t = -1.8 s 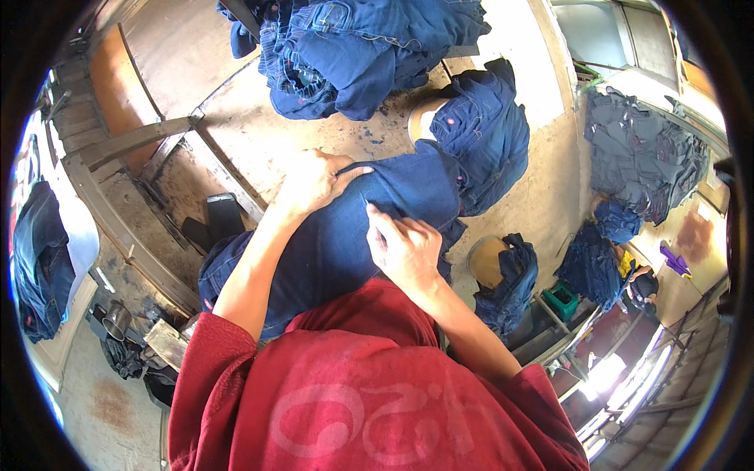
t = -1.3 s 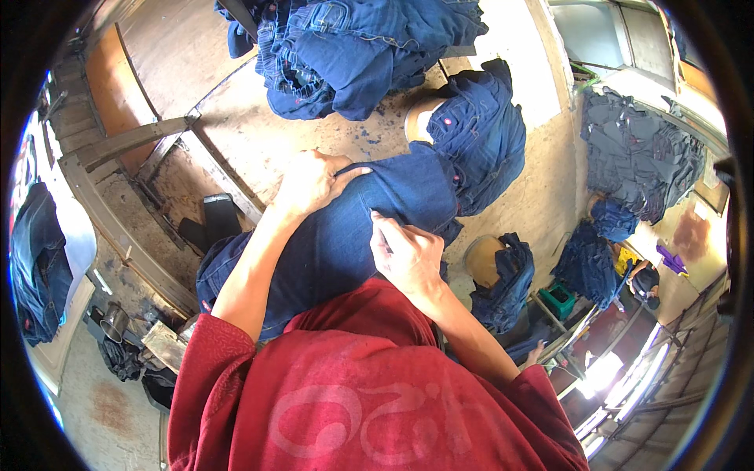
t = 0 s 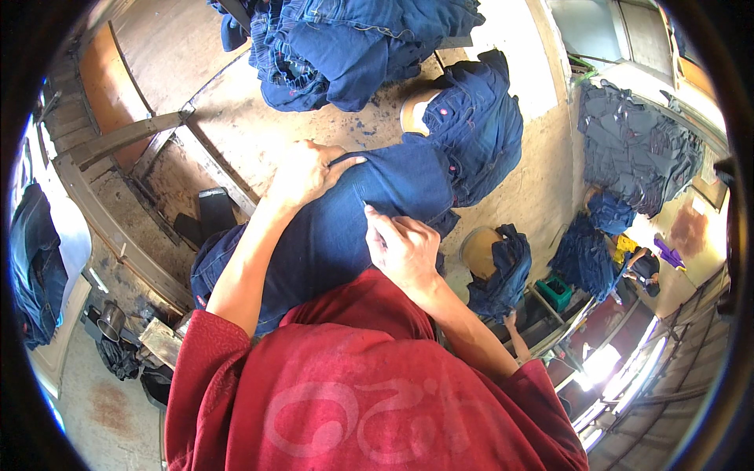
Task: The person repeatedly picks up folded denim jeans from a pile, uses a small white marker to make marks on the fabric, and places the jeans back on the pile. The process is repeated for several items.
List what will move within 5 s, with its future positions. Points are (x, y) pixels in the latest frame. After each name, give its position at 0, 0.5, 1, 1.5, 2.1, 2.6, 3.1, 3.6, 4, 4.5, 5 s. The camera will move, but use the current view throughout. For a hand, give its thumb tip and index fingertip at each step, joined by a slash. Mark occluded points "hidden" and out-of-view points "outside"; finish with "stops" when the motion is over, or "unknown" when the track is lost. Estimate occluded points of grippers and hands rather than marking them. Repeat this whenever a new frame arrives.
dark blue denim jeans: (330, 230) (331, 231) (338, 236) (328, 249) (304, 243) (299, 239) (302, 237) stops
small white marker tool: (376, 225) (378, 227) (461, 187) (489, 157) (297, 272) (290, 258) (294, 259) (297, 261) (297, 256) (300, 263) (302, 262)
left hand: (358, 163)/(342, 157) (358, 163)/(342, 158) (257, 253)/(254, 244) (298, 252)/(265, 222) (277, 232)/(261, 218) (272, 224)/(266, 208) (272, 220)/(267, 207) stops
right hand: (376, 226)/(370, 213) (378, 222)/(372, 214) (455, 187)/(447, 197) (479, 152)/(479, 158) (295, 268)/(289, 259) (287, 258)/(283, 250) (291, 257)/(286, 248) (293, 256)/(290, 246) (297, 254)/(293, 248) (301, 264)/(297, 255) (301, 261)/(298, 256)

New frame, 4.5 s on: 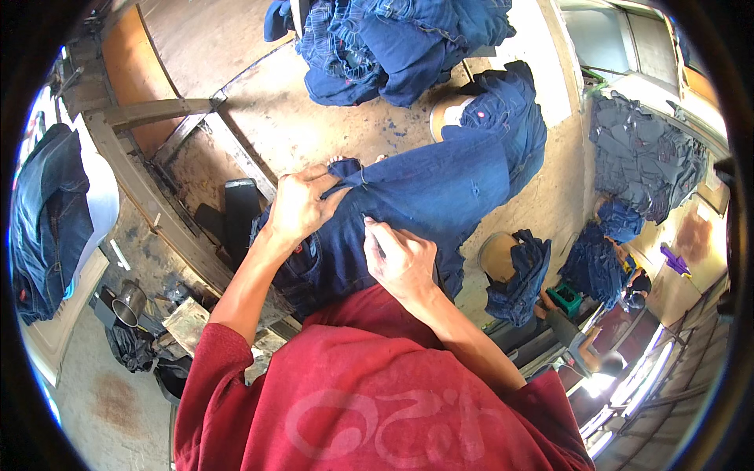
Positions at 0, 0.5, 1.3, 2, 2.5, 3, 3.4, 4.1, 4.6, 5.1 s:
dark blue denim jeans: (383, 210) (384, 207) (385, 208) (384, 216) (383, 219) (392, 225) (390, 231) stops
small white marker tool: (373, 237) (377, 236) (380, 234) (426, 239) (471, 232) (477, 270) (431, 307) (428, 306) (418, 302) (415, 309)
left hand: (343, 190)/(338, 180) (343, 190)/(336, 180) (343, 190)/(333, 184) (306, 225)/(263, 201) (334, 296)/(325, 272) (368, 297)/(367, 266) (363, 303)/(364, 279) (375, 311)/(371, 277) (367, 306)/(359, 273) (370, 309)/(364, 276)
right hand: (373, 238)/(371, 229) (375, 235)/(374, 229) (379, 234)/(378, 223) (418, 240)/(422, 228) (464, 233)/(467, 222) (467, 272)/(471, 269) (419, 309)/(427, 310) (414, 311)/(422, 310) (408, 300)/(419, 299) (408, 309)/(414, 305)

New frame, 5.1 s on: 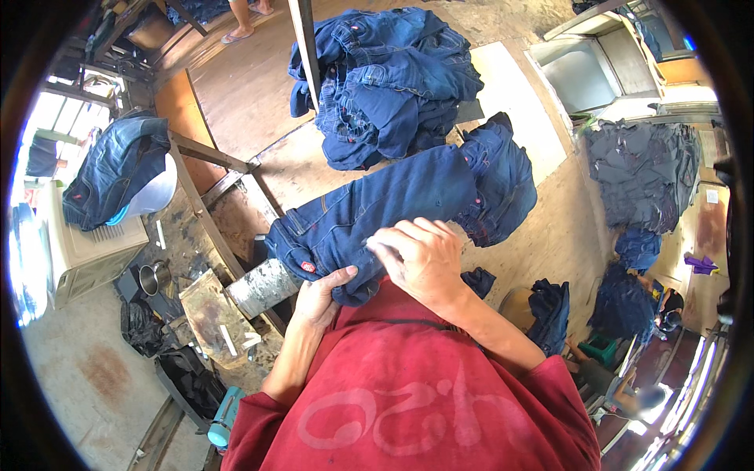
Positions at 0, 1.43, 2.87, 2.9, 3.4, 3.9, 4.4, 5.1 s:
dark blue denim jeans: (370, 214) (367, 217) (365, 221) (365, 221) (367, 220) (361, 227) (371, 216) (370, 214)
small white marker tool: (381, 248) (377, 250) (381, 254) (380, 252) (376, 251) (432, 161) (435, 200) (450, 196)
left hand: (353, 271)/(350, 248) (354, 272)/(354, 246) (352, 274)/(355, 251) (352, 274)/(355, 251) (351, 272)/(352, 247) (287, 242)/(276, 245) (400, 215)/(394, 211) (427, 215)/(404, 205)
right hand: (374, 247)/(379, 245) (369, 254)/(372, 244) (375, 255)/(378, 243) (376, 254)/(378, 242) (372, 253)/(372, 241) (423, 164)/(429, 160) (432, 195)/(435, 190) (447, 197)/(445, 188)

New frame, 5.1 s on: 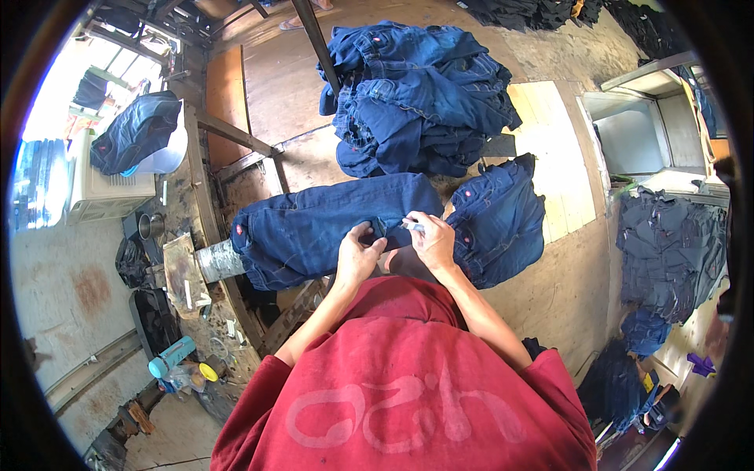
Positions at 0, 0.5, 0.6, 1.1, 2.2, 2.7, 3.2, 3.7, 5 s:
small white marker tool: (413, 226) (420, 236) (420, 237) (422, 239) (421, 243) (423, 240) (405, 247) (417, 259) (433, 227)
left hand: (384, 239)/(369, 224) (380, 236)/(380, 245) (374, 240)/(377, 248) (379, 247)/(381, 249) (375, 257)/(378, 260) (364, 256)/(367, 261) (366, 267)/(366, 269) (376, 237)/(373, 218) (381, 193)/(373, 183)
right hand: (410, 226)/(409, 217) (410, 235)/(409, 226) (410, 236)/(408, 227) (412, 238)/(407, 229) (416, 242)/(407, 232) (418, 239)/(410, 227) (407, 245)/(411, 239) (416, 258)/(420, 253) (423, 224)/(434, 218)

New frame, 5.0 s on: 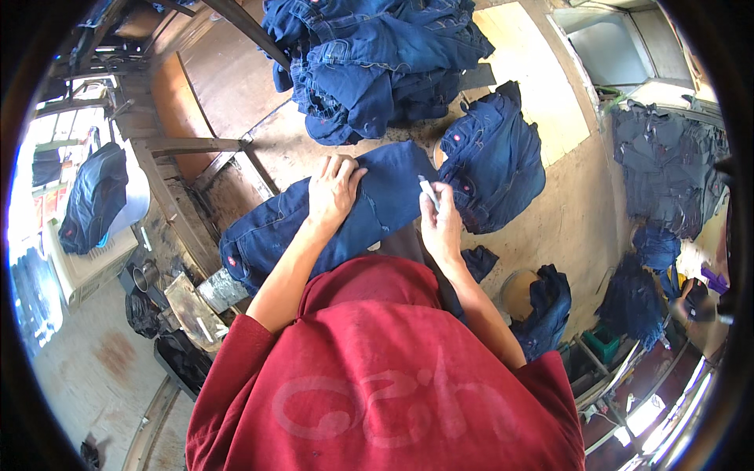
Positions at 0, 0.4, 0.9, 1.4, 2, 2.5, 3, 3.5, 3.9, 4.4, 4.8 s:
small white marker tool: (430, 194) (425, 173) (372, 189) (368, 188) (379, 215) (386, 230) (388, 230) (427, 218) (398, 205) (412, 198) (412, 205)
left hand: (365, 171)/(353, 162) (362, 178)/(342, 163) (365, 162)/(352, 158) (366, 163)/(355, 153) (365, 161)/(349, 160) (365, 159)/(345, 161) (365, 159)/(346, 160) (357, 187)/(342, 178) (357, 214)/(349, 208) (354, 212)/(347, 209) (379, 212)/(383, 214)
right hand: (418, 194)/(429, 184) (422, 174)/(430, 173) (372, 191)/(369, 181) (369, 192)/(367, 184) (379, 217)/(375, 206) (387, 233)/(382, 221) (390, 234)/(385, 223) (414, 214)/(416, 206) (379, 208)/(380, 205) (393, 202)/(393, 202) (389, 212)/(389, 211)

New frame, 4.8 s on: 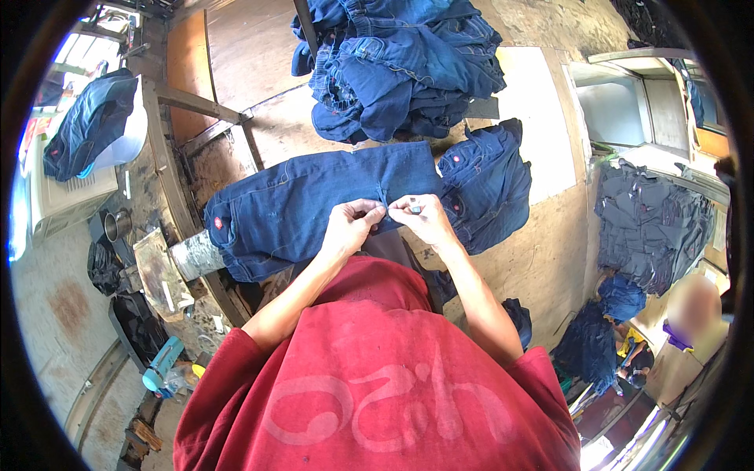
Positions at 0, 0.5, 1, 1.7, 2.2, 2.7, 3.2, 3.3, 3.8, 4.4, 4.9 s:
small white marker tool: (413, 208) (416, 208) (412, 206) (412, 209) (416, 208) (416, 209) (414, 207) (414, 207) (409, 180) (402, 200) (399, 205)
left hand: (380, 208)/(383, 211) (375, 208)/(380, 214) (373, 209)/(378, 219) (370, 209)/(374, 223) (368, 209)/(373, 224) (383, 211)/(382, 220) (377, 208)/(381, 213) (372, 210)/(377, 214) (380, 227)/(381, 213) (369, 191)/(355, 156) (369, 188)/(353, 150)
right hand: (390, 211)/(389, 210) (394, 207)/(392, 207) (391, 208)/(388, 208) (389, 212)/(388, 214) (393, 212)/(392, 213) (393, 215)/(393, 217) (394, 214)/(394, 216) (396, 212)/(394, 215) (388, 193)/(393, 193) (387, 202)/(391, 193) (385, 205)/(388, 200)

